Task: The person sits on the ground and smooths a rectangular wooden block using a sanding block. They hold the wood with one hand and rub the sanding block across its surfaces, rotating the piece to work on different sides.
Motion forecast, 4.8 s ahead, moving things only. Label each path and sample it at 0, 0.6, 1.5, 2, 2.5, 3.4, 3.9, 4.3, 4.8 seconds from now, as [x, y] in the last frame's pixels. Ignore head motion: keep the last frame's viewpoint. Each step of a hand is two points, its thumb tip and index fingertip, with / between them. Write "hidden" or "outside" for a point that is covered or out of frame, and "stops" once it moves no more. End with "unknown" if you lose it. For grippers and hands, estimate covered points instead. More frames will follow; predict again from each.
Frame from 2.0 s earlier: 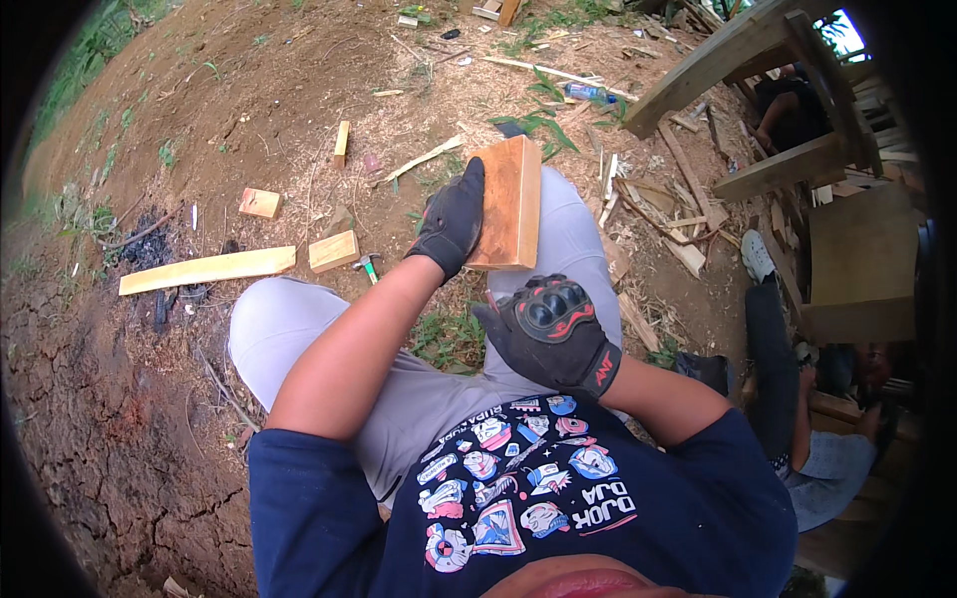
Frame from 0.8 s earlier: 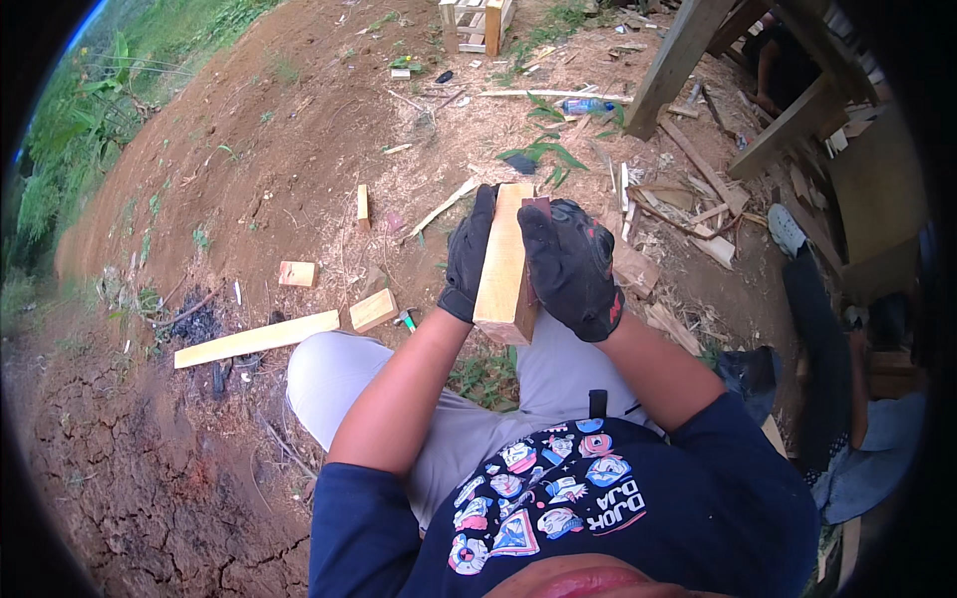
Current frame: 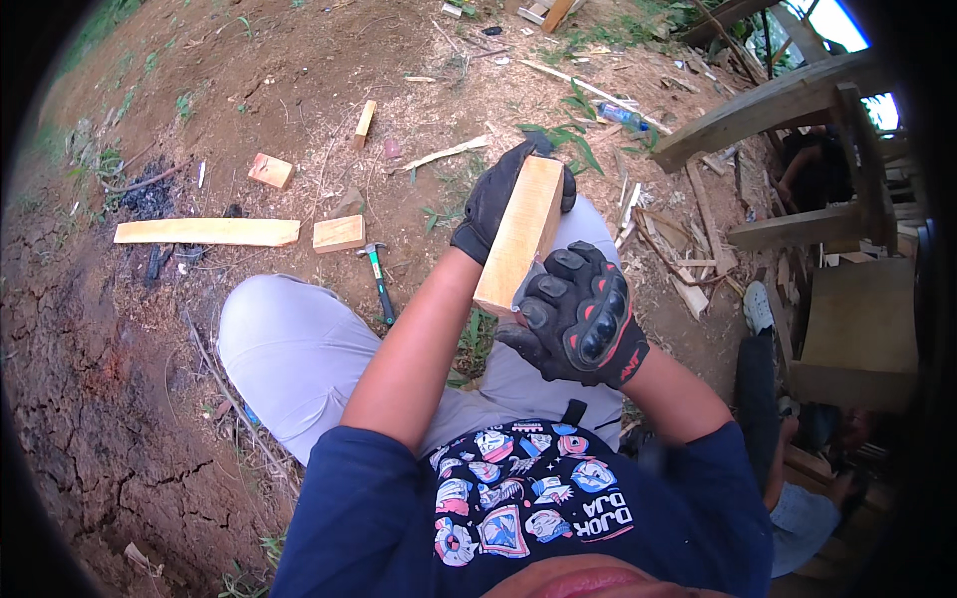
rectangular wooden block: [522, 235] [543, 236] [580, 239] [581, 242] [581, 243] [574, 235] [572, 246] [561, 217] [551, 227]
reddish-brown sandpaper: [528, 287] [545, 165] [633, 238] [615, 231] [610, 214] hidden hidden [504, 278] [593, 203]
left hand: [534, 158]/[560, 176] [570, 185]/[567, 147] [565, 160]/[568, 141] [564, 165]/[567, 143] [564, 164]/[564, 148] [547, 158]/[550, 145] [555, 171]/[559, 141] [561, 186]/[547, 141] [566, 180]/[551, 142]
right hand: [504, 325]/[524, 301] [536, 203]/[535, 194] [649, 191]/[619, 188] [614, 170]/[605, 194] [604, 156]/[605, 192] [593, 165]/[600, 148] [597, 239]/[598, 200] [501, 320]/[499, 294] [587, 195]/[587, 192]

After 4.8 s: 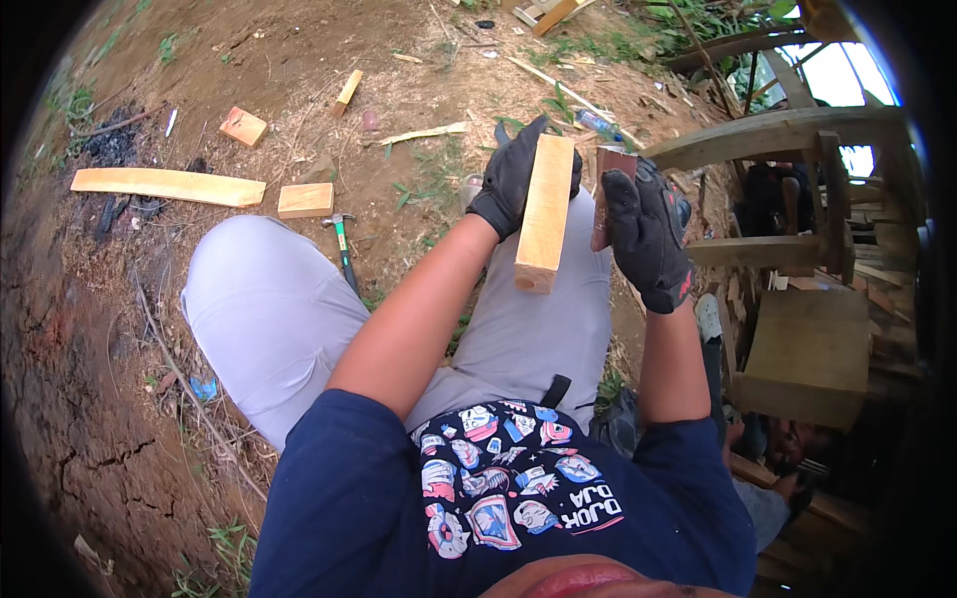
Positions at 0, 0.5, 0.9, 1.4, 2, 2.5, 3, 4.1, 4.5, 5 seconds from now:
rectangular wooden block: [544, 212] [545, 214] [539, 214] [535, 213] [546, 221] [536, 213] [517, 211] [556, 189] [565, 197] [535, 233]
reddish-brown sandpaper: [609, 191] [583, 203] [578, 213] [560, 200] [571, 176] [548, 210] [555, 190] [587, 199] [603, 164] [533, 203]
left hand: [567, 170]/[556, 132] [562, 176]/[552, 128] [560, 162]/[549, 129] [547, 152]/[547, 124] [565, 161]/[555, 129] [564, 173]/[552, 135] [505, 215]/[513, 176] [577, 259]/[557, 207] [567, 260]/[549, 214] [587, 280]/[578, 229]
right hand: [608, 182]/[601, 181] [575, 231]/[572, 208] [563, 238]/[559, 223] [558, 217]/[552, 207] [563, 209]/[569, 203] [535, 251]/[529, 227] [540, 215]/[544, 204] [584, 207]/[581, 174] [592, 201]/[602, 149] [539, 256]/[537, 210]

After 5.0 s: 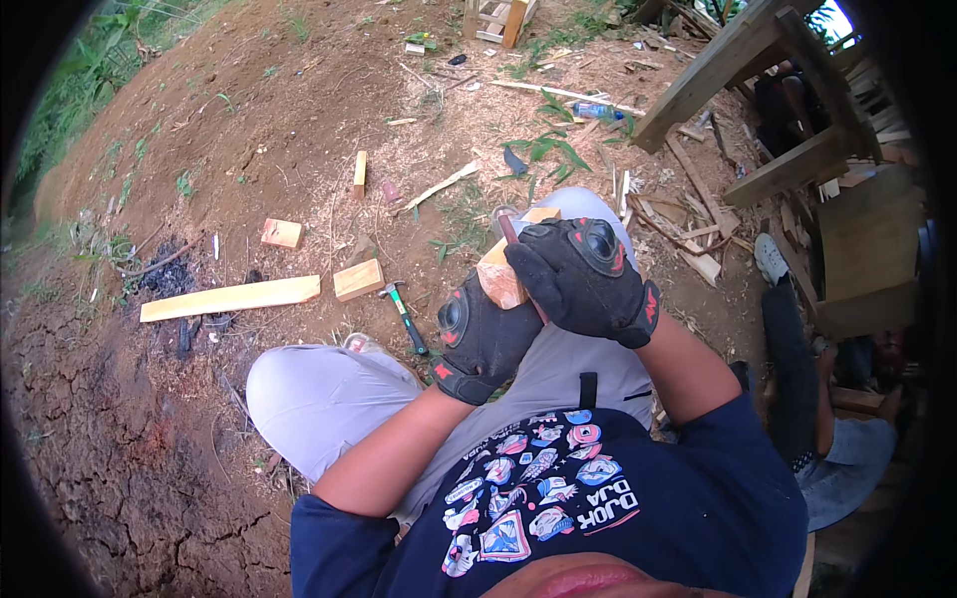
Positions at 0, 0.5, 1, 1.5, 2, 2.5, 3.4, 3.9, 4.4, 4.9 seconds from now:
rectangular wooden block: [510, 260] [537, 269] [544, 272] [561, 276] [551, 273] [545, 272] [523, 289] [532, 274] [533, 291] [534, 287]
reddish-brown sandpaper: [508, 232] [549, 199] [577, 228] [578, 215] [591, 210] [557, 192] [504, 243] [542, 200] [528, 231] [531, 231]
left hand: [567, 285]/[551, 240] [564, 317]/[546, 276] [571, 318]/[540, 258] [577, 320]/[546, 258] [571, 319]/[539, 257] [566, 315]/[553, 261] [567, 319]/[543, 283] [562, 309]/[543, 259] [564, 319]/[548, 267] [562, 317]/[546, 265]
right hand: [533, 275]/[512, 237] [559, 236]/[540, 202] [574, 218]/[564, 200] [580, 202]/[568, 198] [589, 203]/[581, 197] [568, 228]/[546, 182] [531, 278]/[506, 251] [547, 232]/[527, 209] [538, 264]/[516, 230] [543, 259]/[522, 227]

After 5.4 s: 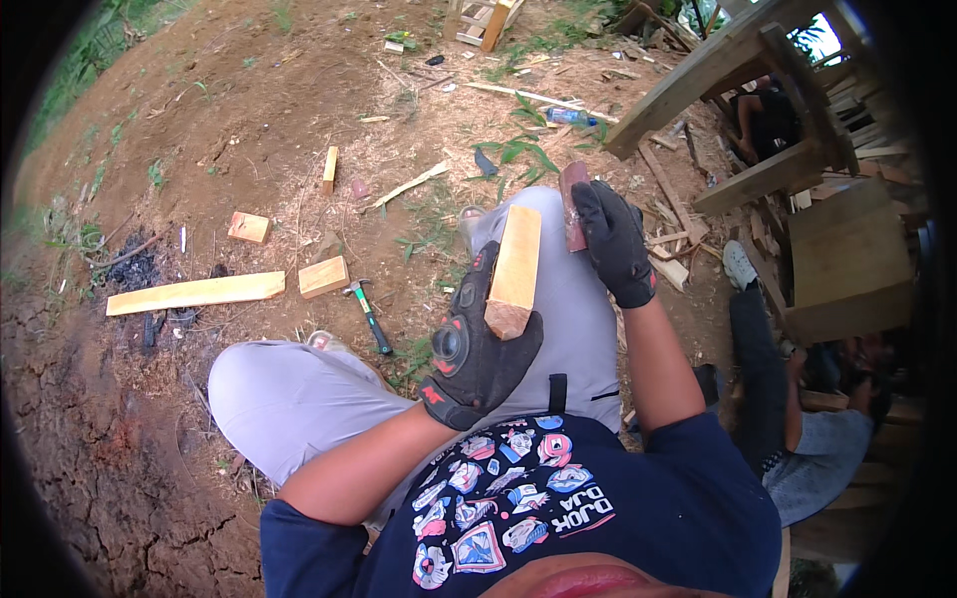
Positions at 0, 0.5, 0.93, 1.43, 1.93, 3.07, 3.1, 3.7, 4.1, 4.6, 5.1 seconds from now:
rectangular wooden block: [514, 271] [504, 264] [502, 268] [498, 275] [489, 274] [481, 274] [481, 268] [493, 260] stops
reddish-brown sandpaper: [574, 203] [563, 206] [560, 198] [511, 222] [504, 234] [498, 215] [503, 200] [569, 195] [553, 186] [538, 209] [534, 204]
left hand: [531, 315]/[509, 246] [528, 311]/[505, 244] [529, 317]/[495, 253] [529, 314]/[499, 269] [516, 311]/[488, 277] [510, 312]/[480, 281] [510, 311]/[481, 281] [518, 306]/[494, 274] [510, 308]/[487, 271] [509, 303]/[491, 281] [517, 305]/[491, 267]
right hand: [580, 194]/[578, 203] [561, 231]/[565, 207] [568, 221]/[559, 189] [546, 245]/[518, 220] [540, 253]/[519, 222] [530, 241]/[512, 214] [533, 234]/[515, 208] [587, 211]/[580, 192] [556, 196]/[554, 180] [548, 206]/[538, 191] [544, 215]/[530, 195]

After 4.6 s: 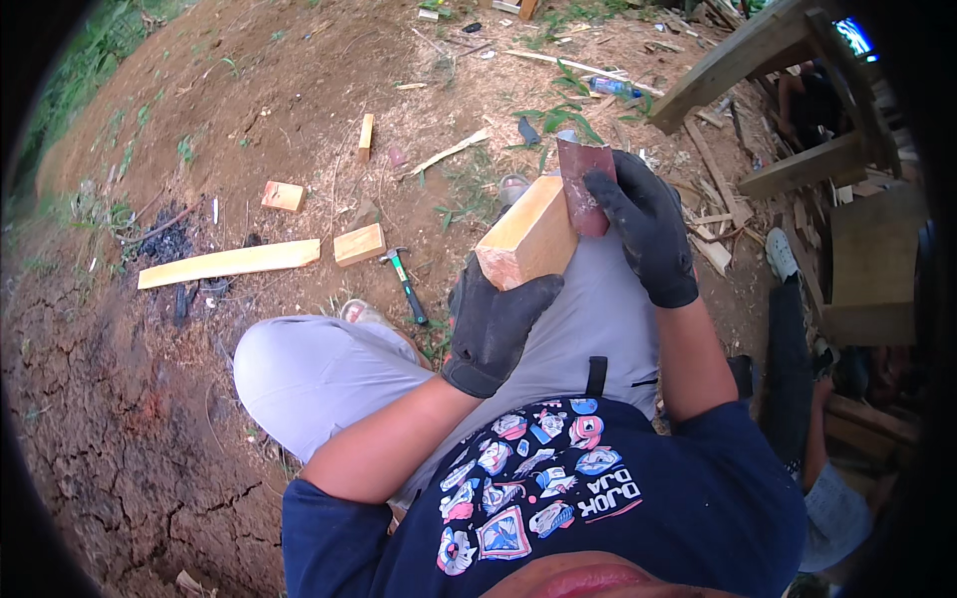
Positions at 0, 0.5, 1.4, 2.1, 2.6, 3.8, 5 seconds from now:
reddish-brown sandpaper: [586, 182] [581, 176] [567, 168] [548, 195] [544, 211] [544, 175] [538, 183]
left hand: [553, 281]/[534, 256] [562, 284]/[535, 242] [562, 279]/[538, 238] [559, 281]/[538, 243] [561, 279]/[543, 237] [556, 270]/[541, 240] [551, 278]/[537, 251]
right hand: [597, 180]/[586, 163] [592, 189]/[577, 167] [591, 209]/[557, 177] [580, 235]/[543, 202] [571, 260]/[536, 229] [580, 225]/[545, 197] [574, 239]/[533, 213]

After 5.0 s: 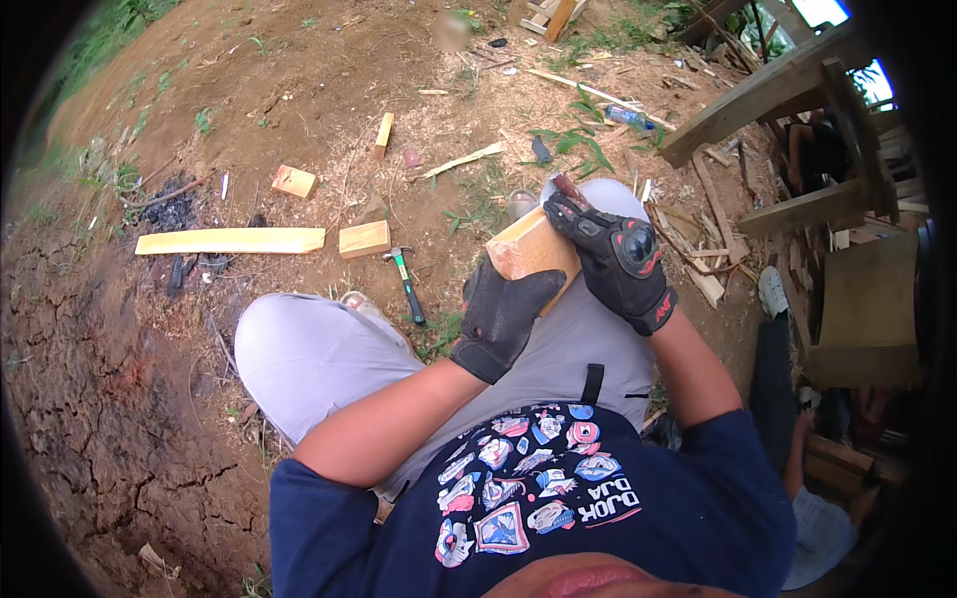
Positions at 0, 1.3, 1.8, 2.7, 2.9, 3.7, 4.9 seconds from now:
rectangular wooden block: [532, 253] [534, 249] [548, 239] [426, 129] [401, 120] [393, 166] [377, 189]
reddish-brown sandpaper: [559, 193] [546, 205] [588, 182] [467, 97] [455, 131] [456, 77] [393, 99]
left hand: [562, 282]/[550, 257] [566, 283]/[549, 251] [564, 278]/[550, 254] [433, 142]/[388, 109] [376, 120]/[376, 115] [353, 128]/[389, 144] [366, 150]/[406, 137]
right hand: [586, 249]/[552, 220] [577, 244]/[541, 216] [588, 221]/[571, 192] [466, 87]/[459, 96] [449, 105]/[438, 114] [466, 67]/[456, 58] [419, 149]/[381, 119]

